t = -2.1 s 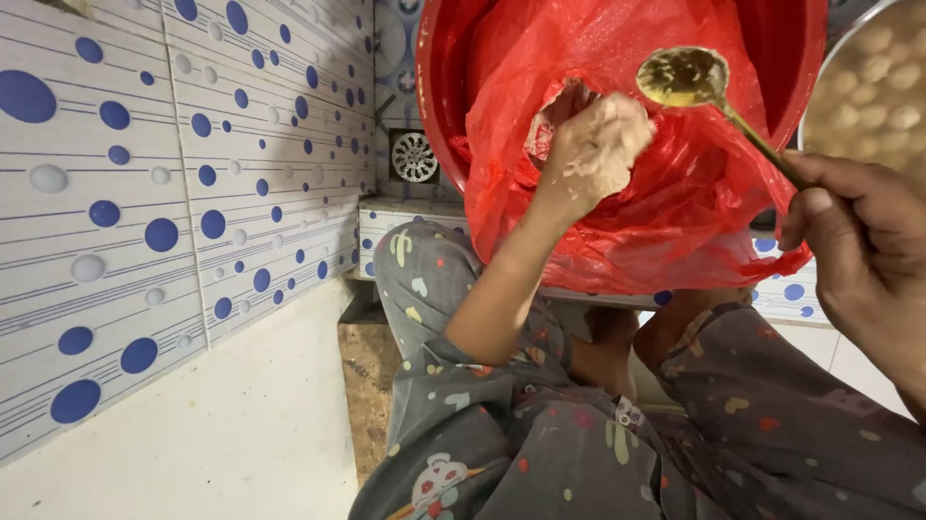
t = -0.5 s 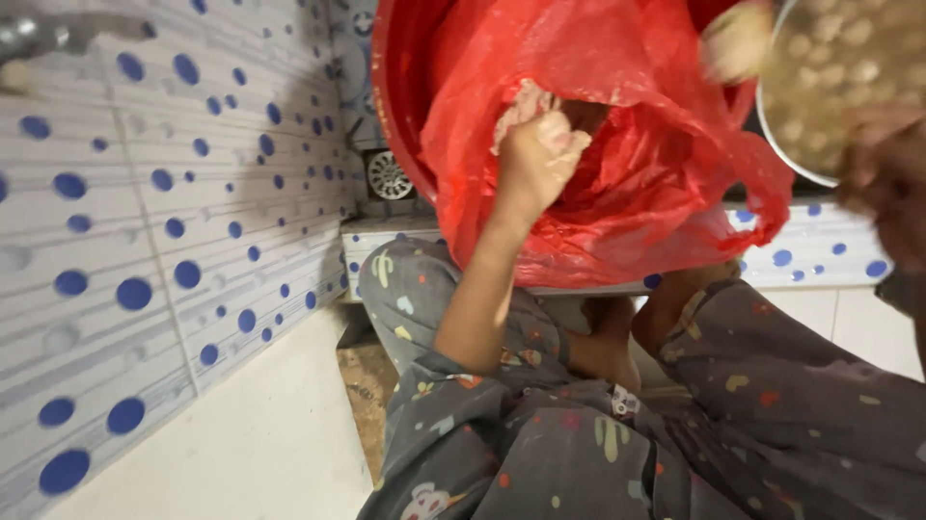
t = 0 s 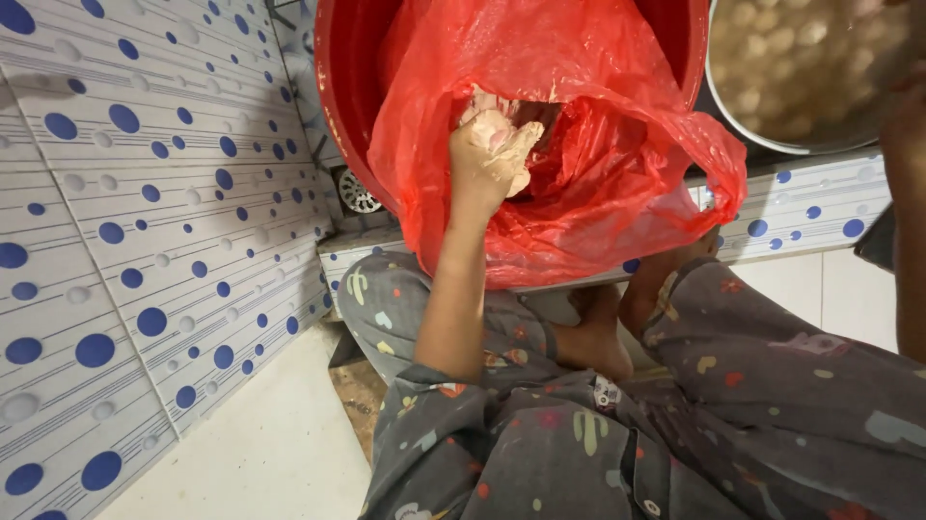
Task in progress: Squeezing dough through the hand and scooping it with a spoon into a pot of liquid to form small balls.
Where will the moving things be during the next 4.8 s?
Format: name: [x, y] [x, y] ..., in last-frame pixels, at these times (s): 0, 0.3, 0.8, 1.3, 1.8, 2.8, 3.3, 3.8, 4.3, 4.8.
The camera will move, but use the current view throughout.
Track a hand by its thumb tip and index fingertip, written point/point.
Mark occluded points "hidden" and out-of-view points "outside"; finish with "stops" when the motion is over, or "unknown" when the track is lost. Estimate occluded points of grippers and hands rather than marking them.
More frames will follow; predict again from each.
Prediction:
gold metal spoon: [671, 113] [643, 150] [595, 212] [614, 196] [620, 230] [615, 227] [627, 219] [624, 216] [624, 214] [639, 184]
handful of beige dough: [501, 146] [499, 150] [518, 160] [544, 175] [508, 184] [501, 164] [523, 159] [527, 159] [523, 150] [523, 151]
left hand: [527, 120]/[503, 140] [535, 138]/[505, 143] [555, 142]/[515, 156] [576, 180]/[570, 156] [516, 168]/[504, 152] [523, 168]/[513, 144] [528, 144]/[532, 131] [558, 163]/[541, 150] [558, 155]/[540, 127] [528, 132]/[544, 133]

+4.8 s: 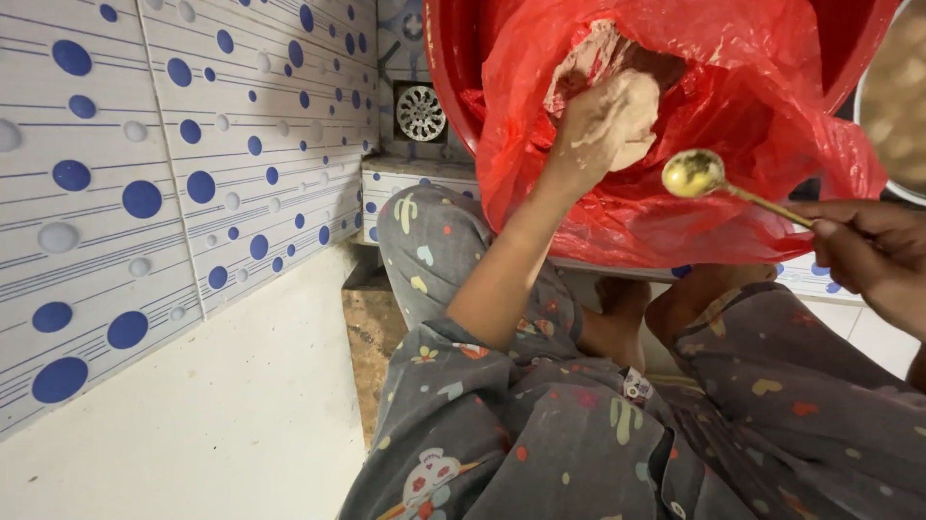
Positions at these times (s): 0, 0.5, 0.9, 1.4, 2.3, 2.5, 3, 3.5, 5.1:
gold metal spoon: [728, 188] [733, 178] [736, 179] [733, 180] [746, 170] [760, 147] [744, 107] [703, 115] outside
handful of beige dough: [627, 117] [626, 125] [627, 122] [625, 126] [626, 124] [624, 131] [631, 125] [629, 142] [613, 128]
left hand: [643, 96]/[655, 104] [655, 137]/[648, 120] [631, 89]/[625, 92] [648, 141]/[646, 120] [656, 139]/[648, 109] [659, 142]/[626, 146] [679, 134]/[665, 99] [661, 147]/[645, 146] [645, 117]/[601, 141]
right hand: [819, 223]/[793, 210] [830, 217]/[802, 200] [829, 220]/[804, 202] [826, 221]/[799, 202] [837, 214]/[813, 197] [853, 201]/[827, 182] [846, 177]/[823, 151] [792, 206]/[770, 162] outside

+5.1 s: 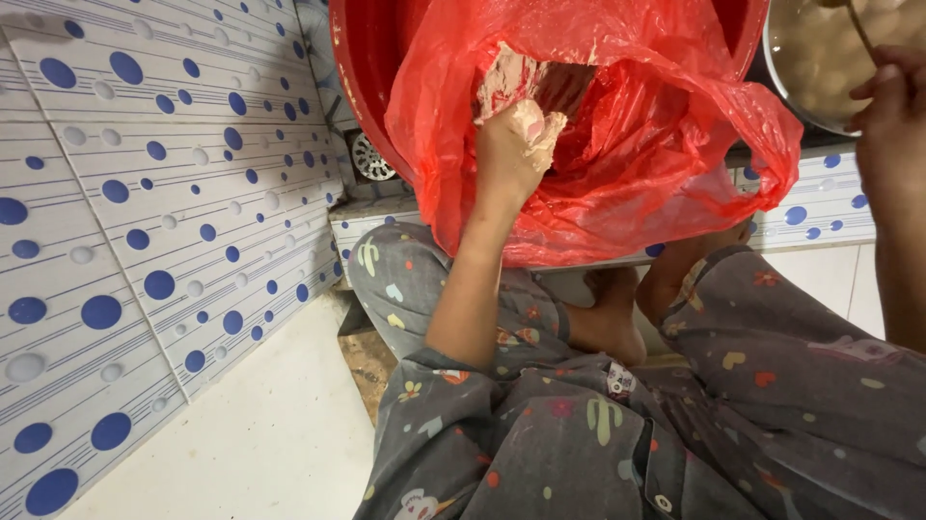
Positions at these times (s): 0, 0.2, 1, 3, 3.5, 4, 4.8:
gold metal spoon: [857, 22] [816, 55] [654, 188] hidden hidden hidden hidden
handful of beige dough: [534, 133] [522, 137] [593, 154] [540, 222] [513, 277] [434, 212] [525, 141]
left hand: [562, 116]/[526, 149] [549, 128]/[520, 146] [615, 156]/[625, 142] [519, 244]/[518, 142] [588, 269]/[563, 243] [526, 229]/[472, 151] [557, 95]/[538, 107]
right hand: [896, 67]/[884, 53] [888, 119]/[907, 106] [721, 208]/[690, 200] unknown

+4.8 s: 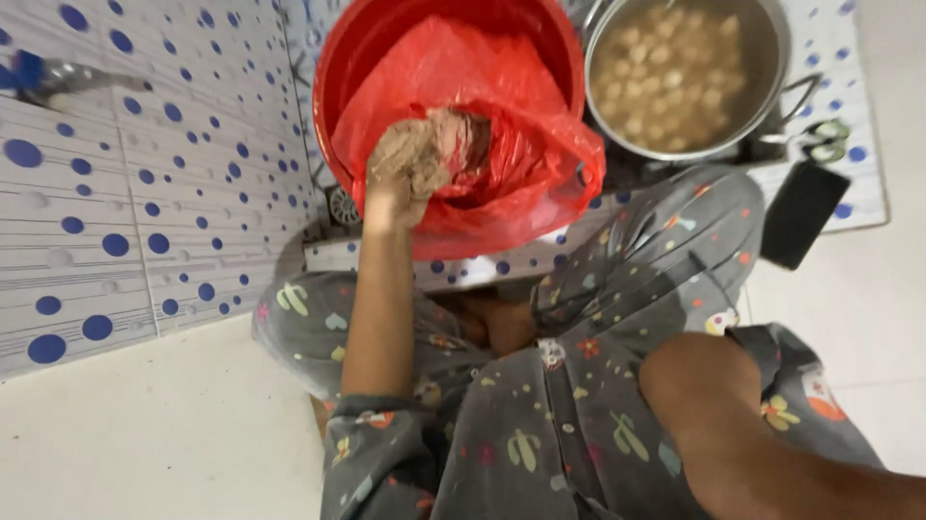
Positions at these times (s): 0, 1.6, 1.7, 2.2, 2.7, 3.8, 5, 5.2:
gold metal spoon: hidden hidden hidden [563, 143] [547, 145] [538, 153] [460, 154] [477, 170]
handful of beige dough: [411, 156] [447, 159] [450, 156] [448, 154] [457, 165] [456, 162] [457, 177] [464, 184]
small dough ball: hidden hidden hidden hidden hidden [452, 149] [448, 160] [458, 169]
left hand: [426, 125]/[419, 136] [472, 145]/[452, 130] [478, 150]/[459, 133] [438, 131]/[454, 126] [451, 140]/[467, 138] [482, 153]/[466, 157] [483, 163]/[474, 154] [462, 184]/[464, 186]
right hand: [537, 44]/[560, 77] [744, 293]/[757, 276] [713, 214]/[697, 240] [583, 190]/[565, 200] [565, 192]/[551, 201] [558, 197]/[545, 205] [512, 187]/[499, 177] [520, 188]/[516, 194]

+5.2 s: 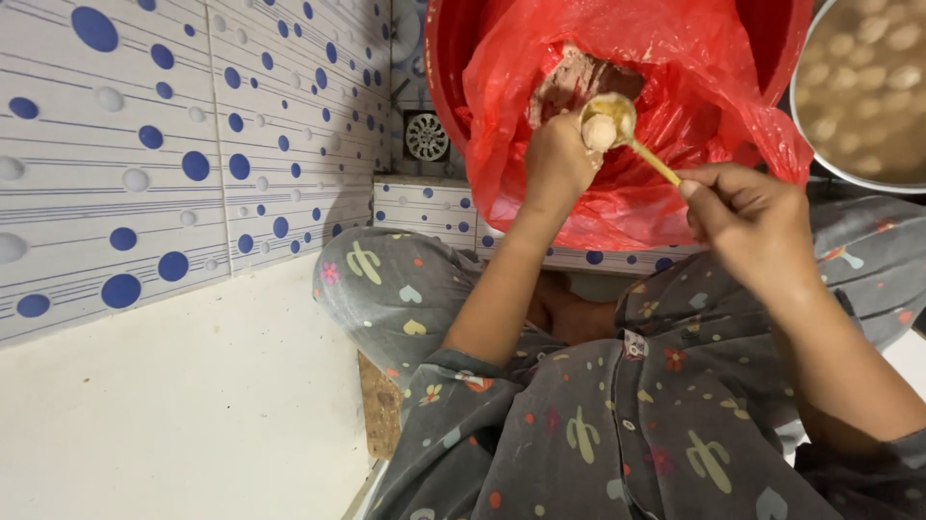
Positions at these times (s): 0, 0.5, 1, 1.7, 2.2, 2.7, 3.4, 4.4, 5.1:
gold metal spoon: [634, 144] [877, 103] [862, 116] [636, 171] [644, 147] hidden hidden hidden hidden
handful of beige dough: [592, 149] [585, 130] [581, 132] [601, 122] [558, 104] [560, 114] [578, 121] stops
small dough ball: [599, 133] [849, 76] hidden hidden hidden hidden hidden hidden hidden
left hand: [589, 148]/[591, 152] [602, 124]/[574, 144] [606, 125]/[587, 147] [614, 113]/[624, 94] [556, 117]/[536, 51] [583, 134]/[577, 82] [614, 120]/[604, 96] [613, 128]/[600, 112] [627, 124]/[607, 90]
right hand: [687, 183]/[676, 188] [908, 149]/[897, 146] [902, 159]/[885, 140] [686, 187]/[676, 187] [720, 174]/[709, 163] [923, 183]/[911, 182] outside/[918, 164] stops

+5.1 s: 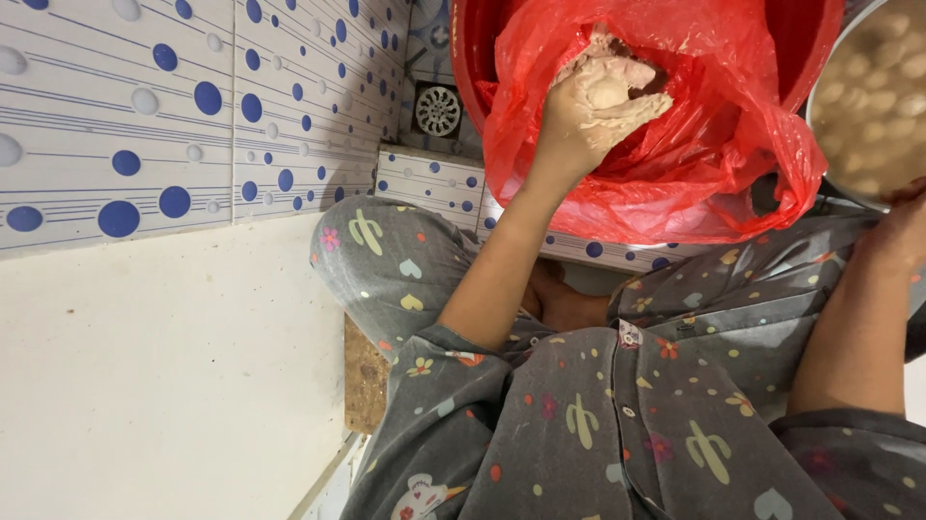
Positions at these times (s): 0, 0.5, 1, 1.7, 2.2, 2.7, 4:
gold metal spoon: hidden hidden [818, 50] [674, 99] [703, 132] [905, 133] [654, 147]
handful of beige dough: [609, 103] [606, 103] [626, 101] [617, 117] [615, 113] [614, 114] [592, 121]
small dough ball: [606, 92] [603, 84] [623, 89] [613, 91] [674, 113] [882, 111] hidden
left hand: [662, 109]/[646, 73] [657, 107]/[652, 82] [679, 109]/[662, 80] [659, 109]/[653, 87] [619, 118]/[614, 123] [620, 125]/[619, 132] [592, 98]/[596, 82]
right hand: [919, 183]/[912, 188] [919, 168]/[907, 146] [861, 154]/[856, 140] [722, 164]/[715, 146] [760, 177]/[755, 172] [922, 174]/[895, 178] [686, 200]/[675, 187]

